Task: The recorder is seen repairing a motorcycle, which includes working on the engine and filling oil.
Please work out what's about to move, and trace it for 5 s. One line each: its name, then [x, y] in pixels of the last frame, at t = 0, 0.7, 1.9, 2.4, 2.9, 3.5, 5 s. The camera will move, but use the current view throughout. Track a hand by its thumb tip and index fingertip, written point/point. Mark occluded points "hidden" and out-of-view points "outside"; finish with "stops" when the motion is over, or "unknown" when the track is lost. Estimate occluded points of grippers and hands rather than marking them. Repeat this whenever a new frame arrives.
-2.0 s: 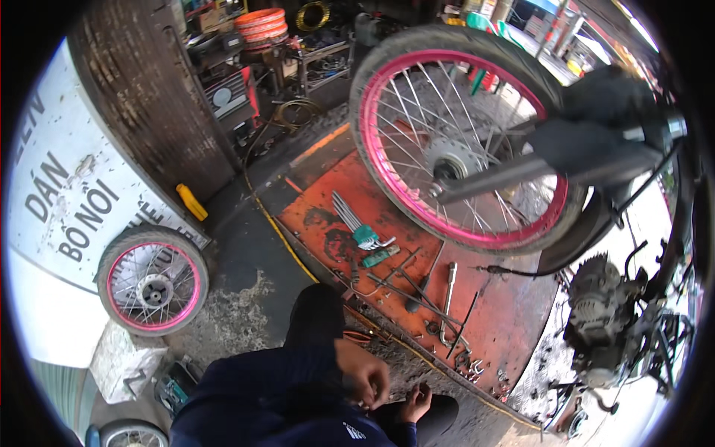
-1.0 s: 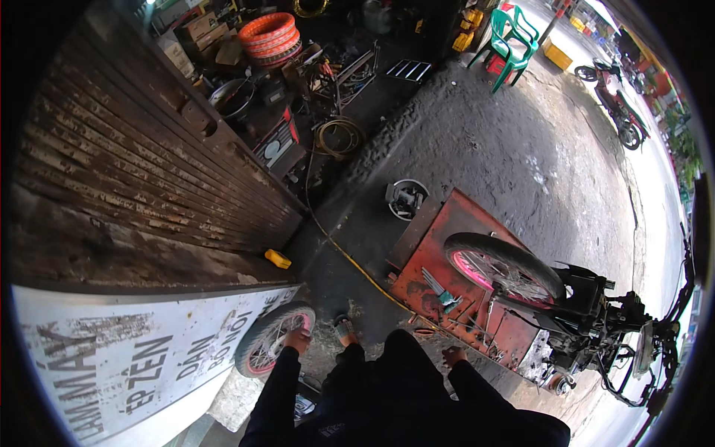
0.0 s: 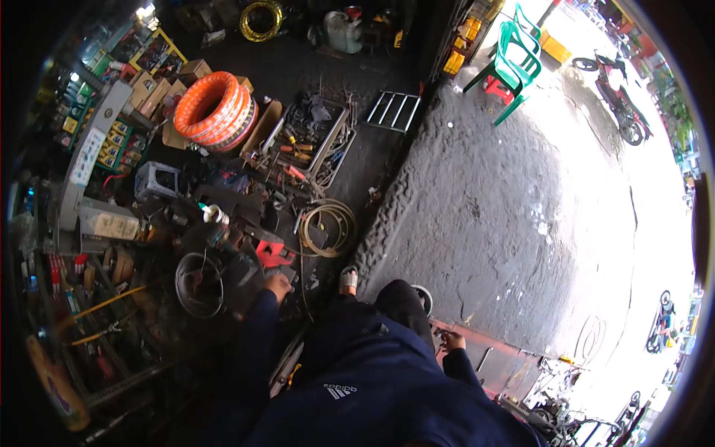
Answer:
large dark gray rag: [309, 115] [309, 115] [314, 100] [335, 74] [295, 111] [299, 122] [282, 146]
small gray rag: hidden hidden hidden [307, 94] hidden hidden [323, 129]
left hand: [291, 289]/[287, 286] [337, 157]/[331, 157] [315, 91]/[300, 94] [331, 74]/[325, 73] [282, 97]/[285, 99] [296, 108]/[298, 111] [292, 175]/[301, 184]
right hand: [445, 333]/[442, 335] [472, 225]/[475, 229] [295, 70]/[292, 80] [314, 73]/[297, 84] [317, 98]/[307, 105] [296, 88]/[296, 103] [327, 124]/[328, 122]

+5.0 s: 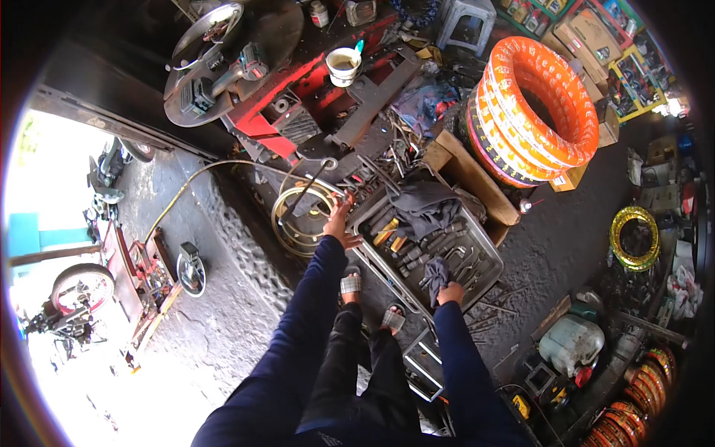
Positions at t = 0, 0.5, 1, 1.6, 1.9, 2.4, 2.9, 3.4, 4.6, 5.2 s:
small gray rag: [435, 276] [447, 342] [412, 338] [313, 367] outside outside outside [129, 434] [94, 355] [92, 354]
red-handled pliers: [350, 188] [350, 188] [337, 187] [245, 340] [223, 426] outside [121, 438] [126, 429] [83, 351] [80, 351]
left hand: [350, 205]/[342, 213] [346, 210]/[335, 220] [348, 200]/[338, 211] [259, 361]/[270, 358] [246, 440]/[256, 426] outside outside/[164, 442] [128, 429]/[132, 427] [89, 346]/[93, 342] [93, 355]/[97, 353]
right hand: [442, 284]/[446, 286] [454, 342]/[452, 346] [427, 355]/[433, 363] [308, 348]/[302, 309] [232, 421]/[234, 417] outside [123, 438]/[126, 433] [126, 429]/[126, 421] [84, 351]/[86, 351] [79, 348]/[81, 351]

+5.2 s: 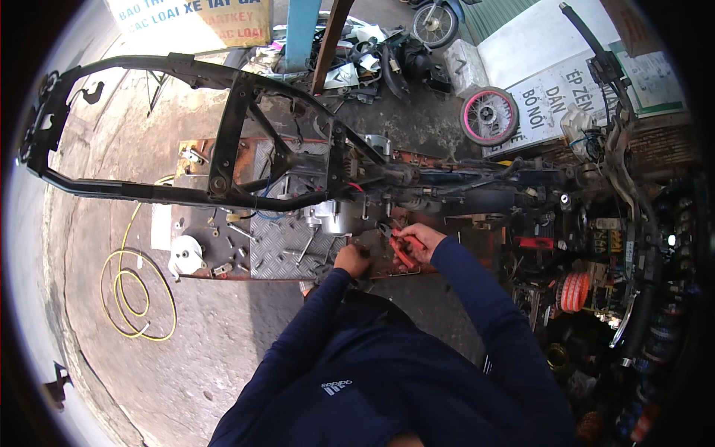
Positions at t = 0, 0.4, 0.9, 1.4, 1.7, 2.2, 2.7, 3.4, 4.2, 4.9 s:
small gray rag: [371, 253] [391, 275] [377, 253] [357, 224] [377, 260] [357, 260] [358, 245] [361, 248] [398, 269] [410, 260]
red-handled pliers: [401, 244] [397, 227] [409, 264] [388, 251] stops
oil dipstick with black cap: [385, 229] [384, 227] [374, 228] [373, 228] [373, 228] hidden hidden hidden hidden [347, 222]
left hand: [373, 257]/[364, 254] [391, 228]/[405, 237] [380, 237]/[372, 229] [375, 237]/[370, 238] [375, 239]/[368, 240] [361, 244]/[358, 241] [355, 230]/[351, 229] [361, 235]/[355, 227] [379, 231]/[379, 223] [355, 221]/[347, 220]
right hand: [400, 234]/[398, 243] [400, 250]/[406, 241] [400, 273]/[402, 272] [387, 254]/[390, 251] [384, 231]/[380, 238] [369, 227]/[370, 221] [372, 227]/[374, 221] [374, 229]/[381, 223] [399, 268]/[400, 261] [410, 261]/[418, 252]

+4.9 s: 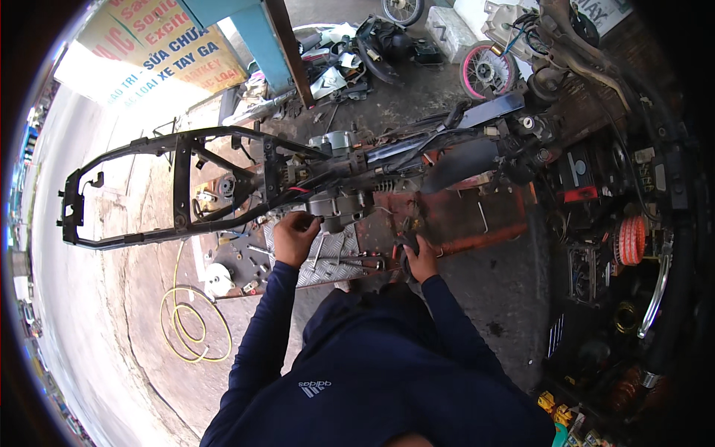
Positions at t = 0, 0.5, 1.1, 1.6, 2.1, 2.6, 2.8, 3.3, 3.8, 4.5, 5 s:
small gray rag: [408, 245] [358, 224] [340, 226] [355, 211] [382, 219] [373, 219] [372, 207] [373, 242] [347, 255] [349, 240] [351, 238]
oil dipstick with black cap: [314, 222] [302, 265] [298, 256] [293, 253] [295, 259] [302, 254] [300, 252] [304, 244] [351, 218] [386, 235] [390, 232]
left hand: [316, 220]/[311, 220] [293, 271]/[298, 273] [288, 255]/[294, 257] [285, 252]/[288, 255] [290, 259]/[293, 261] [294, 253]/[298, 255] [294, 253]/[298, 253] [293, 255]/[296, 251] [328, 243]/[336, 243] [339, 255]/[339, 248] [336, 261]/[342, 246]
right hand: [407, 246]/[415, 235] [361, 234]/[364, 221] [344, 229]/[351, 213] [348, 231]/[350, 211] [378, 225]/[384, 218] [374, 231]/[368, 217] [376, 221]/[369, 213] [377, 234]/[381, 227] [385, 234]/[363, 233] [356, 247]/[354, 234] [359, 249]/[360, 226]

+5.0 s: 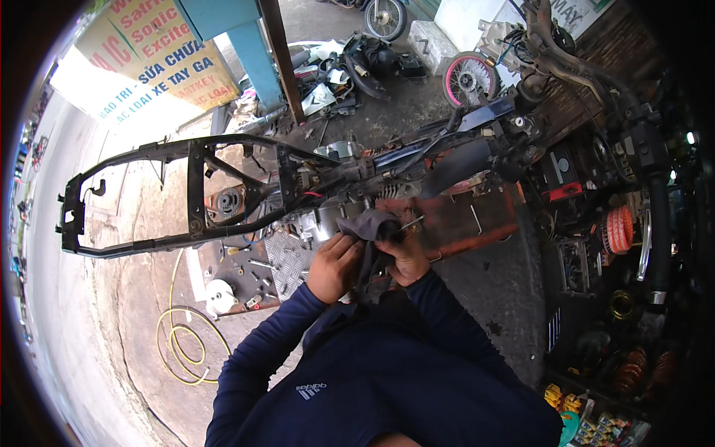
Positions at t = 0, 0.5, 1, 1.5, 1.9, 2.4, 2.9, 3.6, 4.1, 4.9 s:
small gray rag: [370, 235] [397, 232] [433, 191] [439, 179] [378, 232] [376, 236] [422, 269] [431, 281] [432, 247] [432, 247]
oil dipstick with black cap: [407, 226] [370, 225] [367, 238] [361, 231] [385, 215] [400, 223] [364, 294] [399, 256] hidden hidden
left hand: [358, 257]/[363, 243] [344, 239]/[350, 247] [349, 258]/[345, 264] [337, 253]/[341, 258] [356, 236]/[362, 246] [371, 254]/[373, 262] [357, 303]/[357, 305] [401, 259]/[397, 261] [326, 377]/[314, 387] [462, 313]/[458, 308]
right hand: [380, 244]/[377, 224] [412, 240]/[406, 222] [468, 183]/[454, 180] [472, 177]/[460, 175] [387, 233]/[382, 217] [389, 241]/[390, 227] [423, 262]/[429, 259] [441, 278]/[447, 276] [437, 323]/[454, 320] [454, 400]/[454, 400]

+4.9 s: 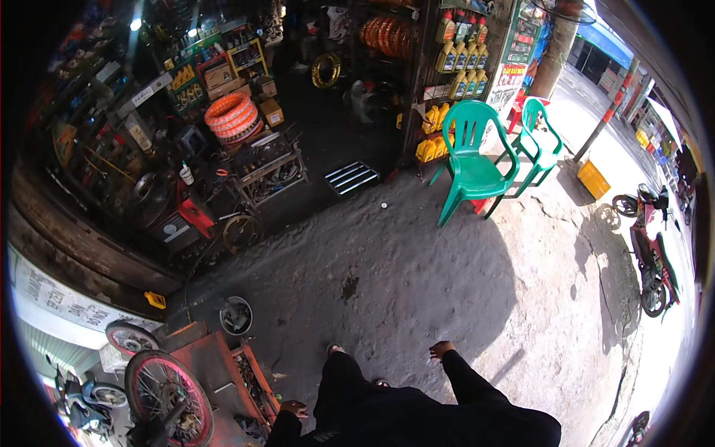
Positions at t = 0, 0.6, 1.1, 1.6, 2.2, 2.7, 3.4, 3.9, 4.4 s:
translucent plastic funnel: hidden [418, 102] [421, 110] [402, 109] [239, 208] [204, 391] outside outside hidden
left hand: [307, 409]/[306, 408] [288, 218]/[288, 223] [351, 235]/[353, 242] [361, 239]/[362, 246] [252, 237]/[250, 231] [235, 408]/[222, 403] outside outside [292, 400]/[306, 396]
right hand: [429, 358]/[431, 354] [417, 181]/[416, 187] [428, 125]/[430, 130] [406, 128]/[411, 130] [260, 204]/[262, 214] [207, 374]/[217, 368] outside outside [237, 300]/[239, 293]

